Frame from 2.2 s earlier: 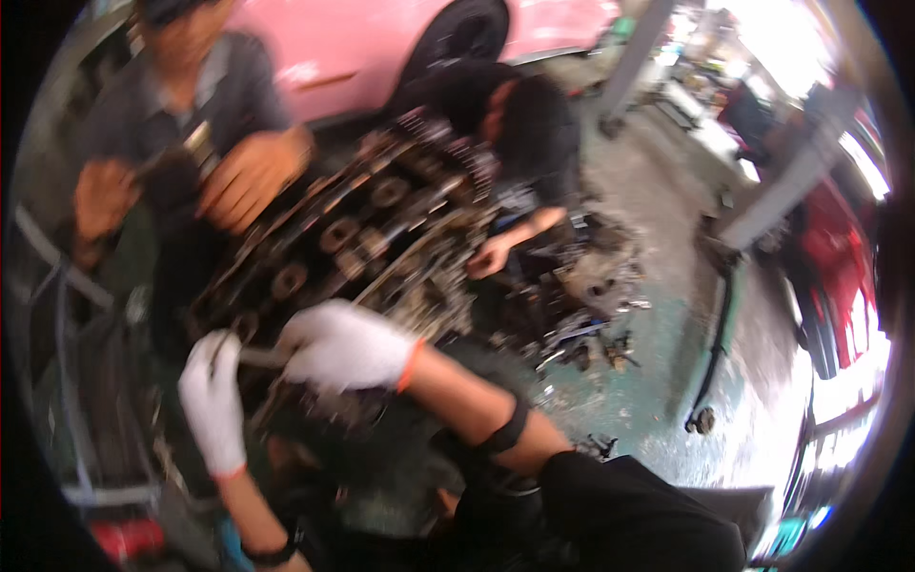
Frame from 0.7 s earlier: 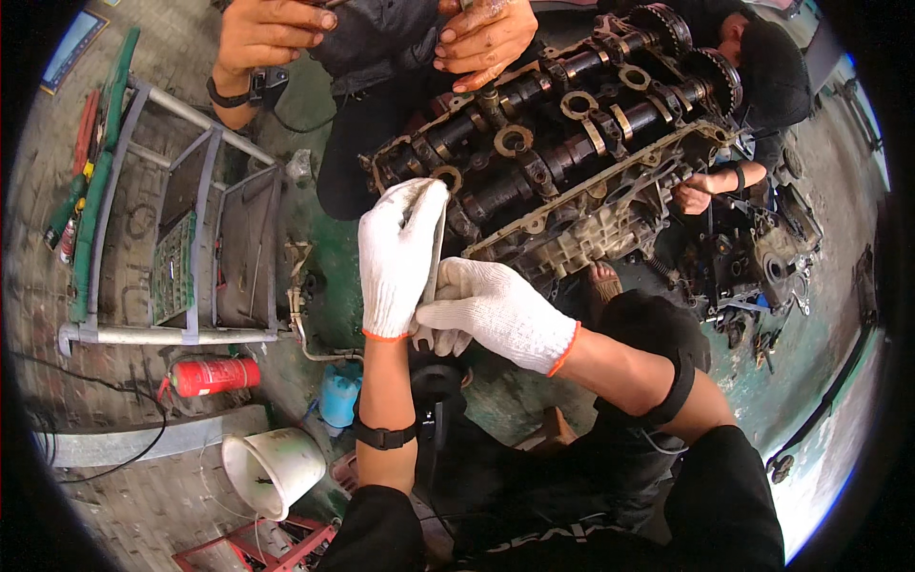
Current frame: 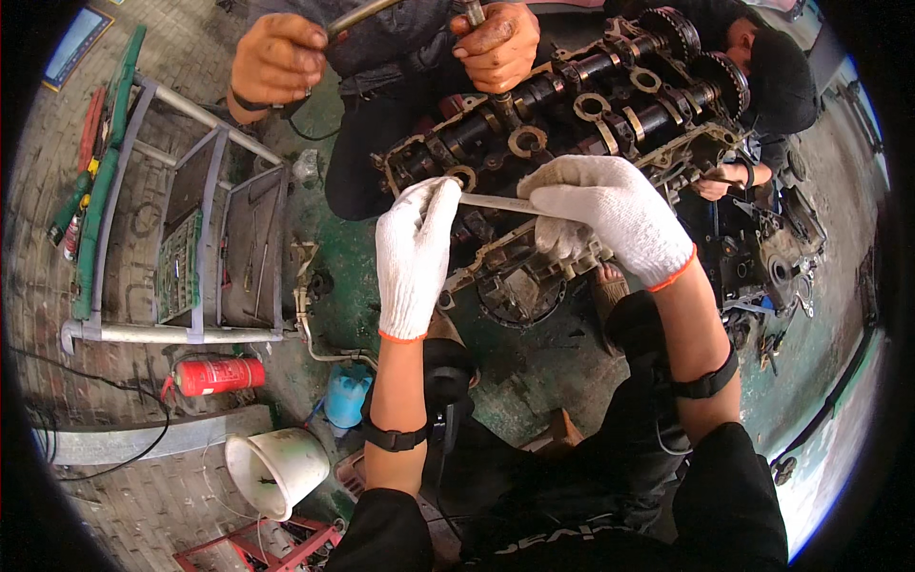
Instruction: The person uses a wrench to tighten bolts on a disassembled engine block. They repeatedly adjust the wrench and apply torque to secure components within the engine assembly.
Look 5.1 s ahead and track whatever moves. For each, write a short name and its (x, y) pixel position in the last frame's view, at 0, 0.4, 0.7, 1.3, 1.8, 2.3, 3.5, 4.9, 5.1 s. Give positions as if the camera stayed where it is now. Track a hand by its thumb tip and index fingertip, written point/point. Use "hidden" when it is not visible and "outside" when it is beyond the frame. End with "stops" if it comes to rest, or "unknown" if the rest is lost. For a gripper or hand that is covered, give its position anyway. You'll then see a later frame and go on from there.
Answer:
silver combination wrench: (515, 206) (518, 213) (505, 231) (440, 274) (512, 206) (522, 199) (504, 228) (519, 213) (515, 217)
left hand: (450, 185)/(445, 185) (456, 184)/(446, 185) (454, 184)/(447, 186) (431, 174)/(440, 179) (450, 186)/(442, 184) stops
right hand: (540, 196)/(527, 198) (538, 219)/(517, 204) (520, 247)/(494, 224) (436, 317)/(433, 323) (539, 204)/(520, 200) (558, 191)/(546, 185) (532, 253)/(524, 253) (532, 235)/(539, 251) (529, 236)/(536, 256)

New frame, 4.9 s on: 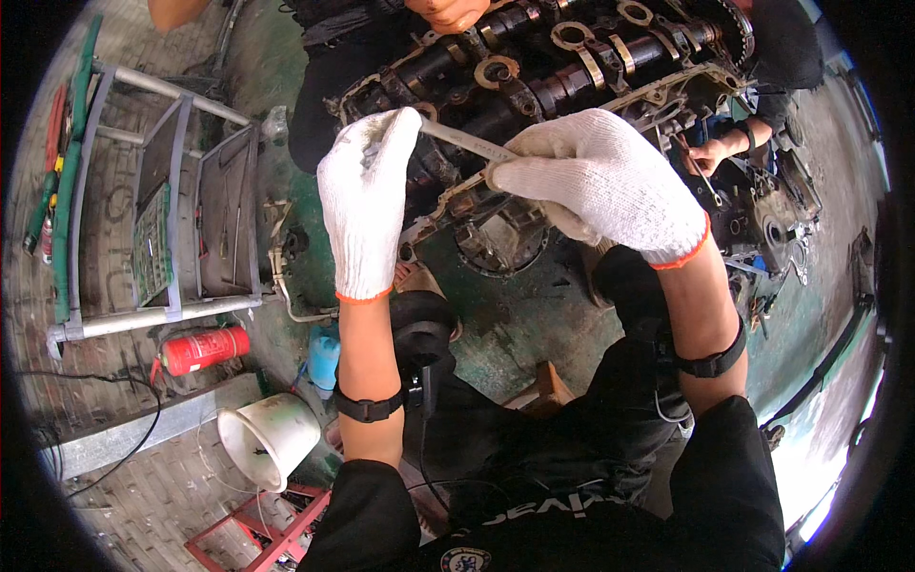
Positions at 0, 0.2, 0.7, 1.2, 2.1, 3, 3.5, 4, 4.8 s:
silver combination wrench: (489, 152) (485, 156) (476, 166) (407, 231) (496, 145) (459, 179) (496, 150) (417, 216) (478, 148)
left hand: (411, 116)/(396, 114) (410, 119)/(398, 115) (412, 123)/(399, 122) (393, 122)/(392, 122) (416, 125)/(411, 120) (404, 118)/(398, 119) (414, 127)/(406, 123) (414, 126)/(405, 121) (401, 122)/(396, 115)
right hand: (502, 175)/(513, 194) (499, 177)/(509, 200) (498, 178)/(489, 189) (403, 303)/(407, 322) (525, 135)/(516, 150) (462, 223)/(452, 224) (514, 145)/(502, 153) (410, 244)/(410, 255) (498, 146)/(483, 145)

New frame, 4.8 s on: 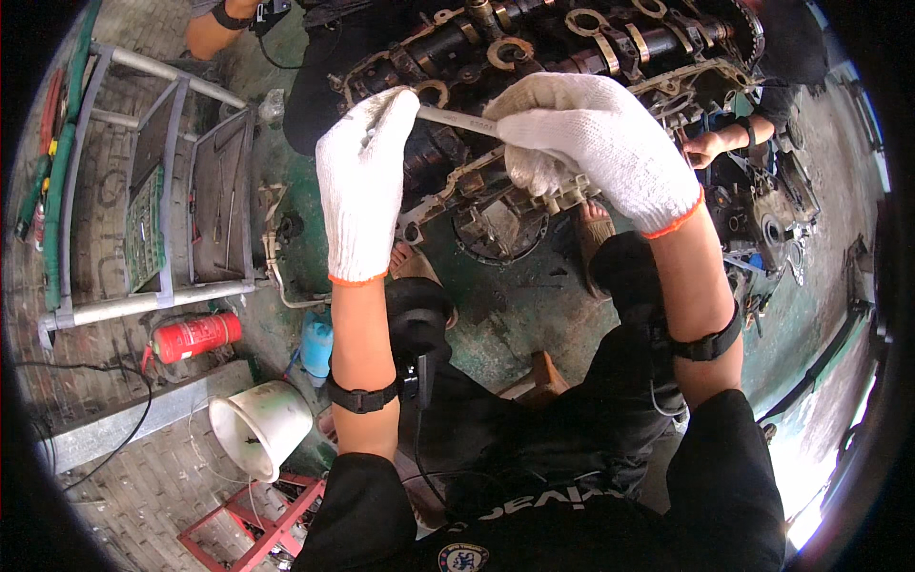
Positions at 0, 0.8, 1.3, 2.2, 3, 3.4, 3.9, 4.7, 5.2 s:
silver combination wrench: (486, 127) (508, 103) (475, 156) (488, 131) (413, 195) (482, 144) (503, 117) (410, 196) (461, 161)
right hand: (509, 124)/(492, 124) (560, 87)/(540, 84) (495, 175)/(486, 186) (499, 139)/(498, 162) (399, 241)/(399, 258) (474, 141)/(472, 152) (522, 99)/(514, 102) (391, 254)/(379, 251) (466, 191)/(479, 211)

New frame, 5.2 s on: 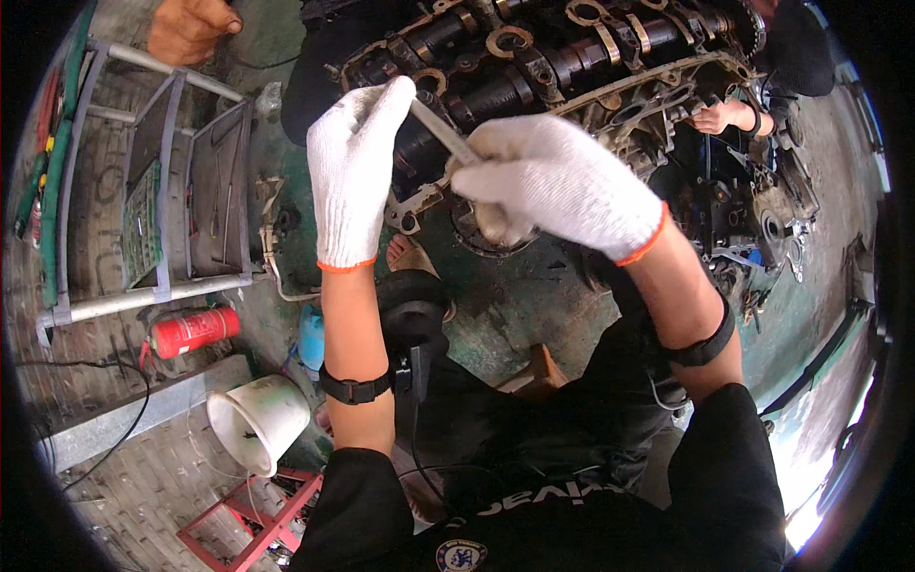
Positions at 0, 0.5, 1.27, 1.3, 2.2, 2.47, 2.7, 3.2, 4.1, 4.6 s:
silver combination wrench: (460, 150) (496, 111) (410, 187) (409, 186) (409, 197) (409, 201) (423, 193) (422, 181) (465, 119) (506, 90)
left hand: (405, 82)/(399, 91) (411, 88)/(407, 87) (414, 101)/(414, 90) (412, 106)/(412, 89) (391, 145)/(392, 104) (425, 110)/(414, 93) (441, 98)/(422, 91) (419, 90)/(402, 91) (382, 81)/(381, 89) (417, 94)/(396, 98)
right hand: (466, 180)/(478, 201) (524, 106)/(513, 107) (425, 173)/(402, 131) (424, 178)/(391, 132) (366, 192)/(365, 138) (400, 203)/(379, 166) (406, 189)/(394, 164) (419, 231)/(420, 242) (506, 144)/(482, 151) (561, 67)/(524, 75)

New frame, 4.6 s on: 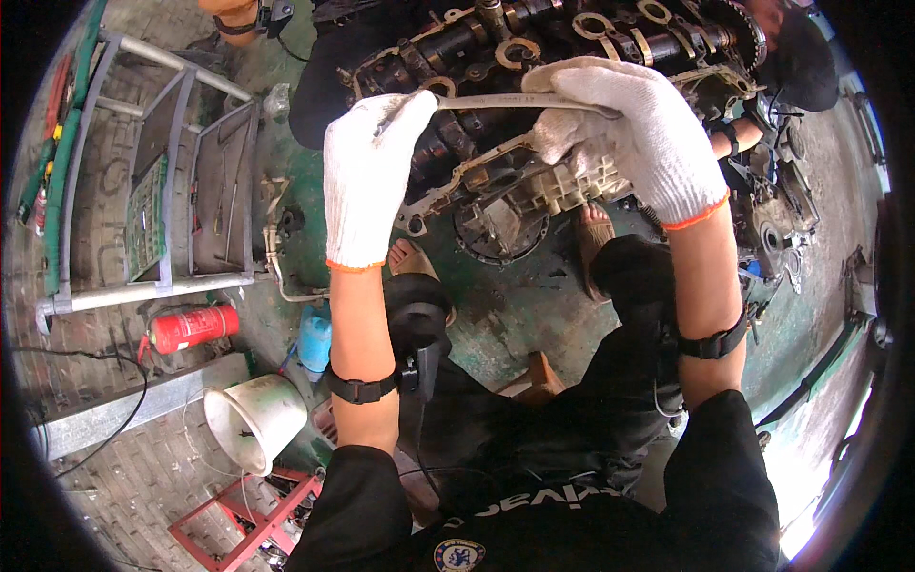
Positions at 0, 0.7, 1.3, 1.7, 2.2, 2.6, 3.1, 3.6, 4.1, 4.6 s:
silver combination wrench: (515, 100) (418, 187) (511, 82) (514, 79) (427, 183) (412, 183) (479, 130) (518, 90) (477, 154) (415, 191)
left hand: (428, 100)/(407, 103) (404, 89)/(401, 92) (421, 94)/(409, 93) (426, 99)/(414, 101) (425, 98)/(417, 96) (424, 93)/(412, 99) (405, 90)/(401, 96) (420, 99)/(420, 97) (422, 102)/(421, 94) (398, 87)/(395, 93)
right hand: (568, 79)/(532, 85) (420, 244)/(412, 244) (567, 59)/(534, 65) (591, 46)/(561, 51) (429, 229)/(429, 237) (398, 235)/(396, 241) (511, 149)/(490, 164) (587, 72)/(551, 70) (505, 173)/(486, 193) (407, 236)/(403, 245)

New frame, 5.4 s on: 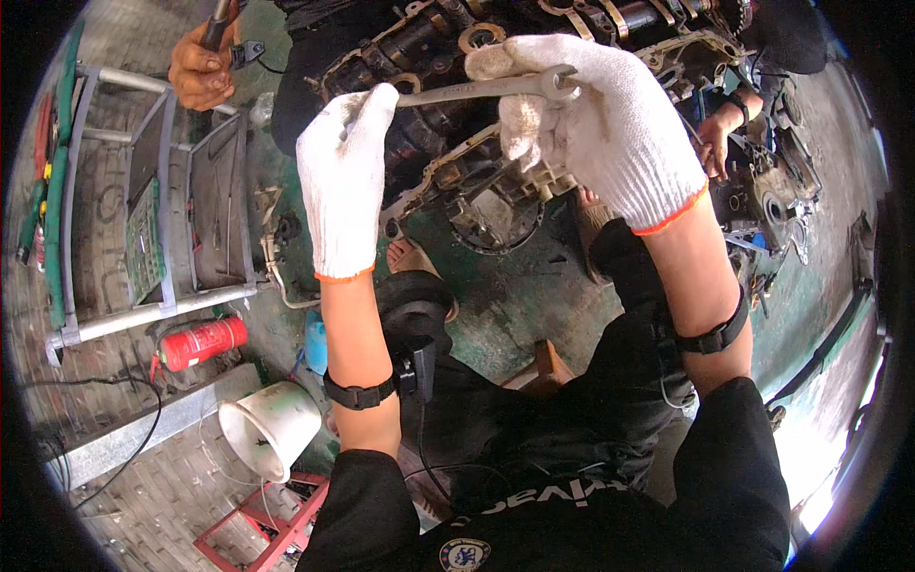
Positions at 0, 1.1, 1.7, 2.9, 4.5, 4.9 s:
silver combination wrench: (479, 89) (404, 181) (429, 153) (407, 181) (414, 179) (382, 157)
left hand: (387, 93)/(383, 103) (395, 94)/(389, 95) (384, 89)/(383, 95) (394, 94)/(385, 95) (391, 92)/(385, 86) (325, 74)/(330, 71)
right hand: (534, 39)/(476, 59) (408, 246)/(390, 258) (440, 203)/(415, 211) (399, 286)/(386, 266) (410, 277)/(403, 276) (406, 278)/(378, 284)

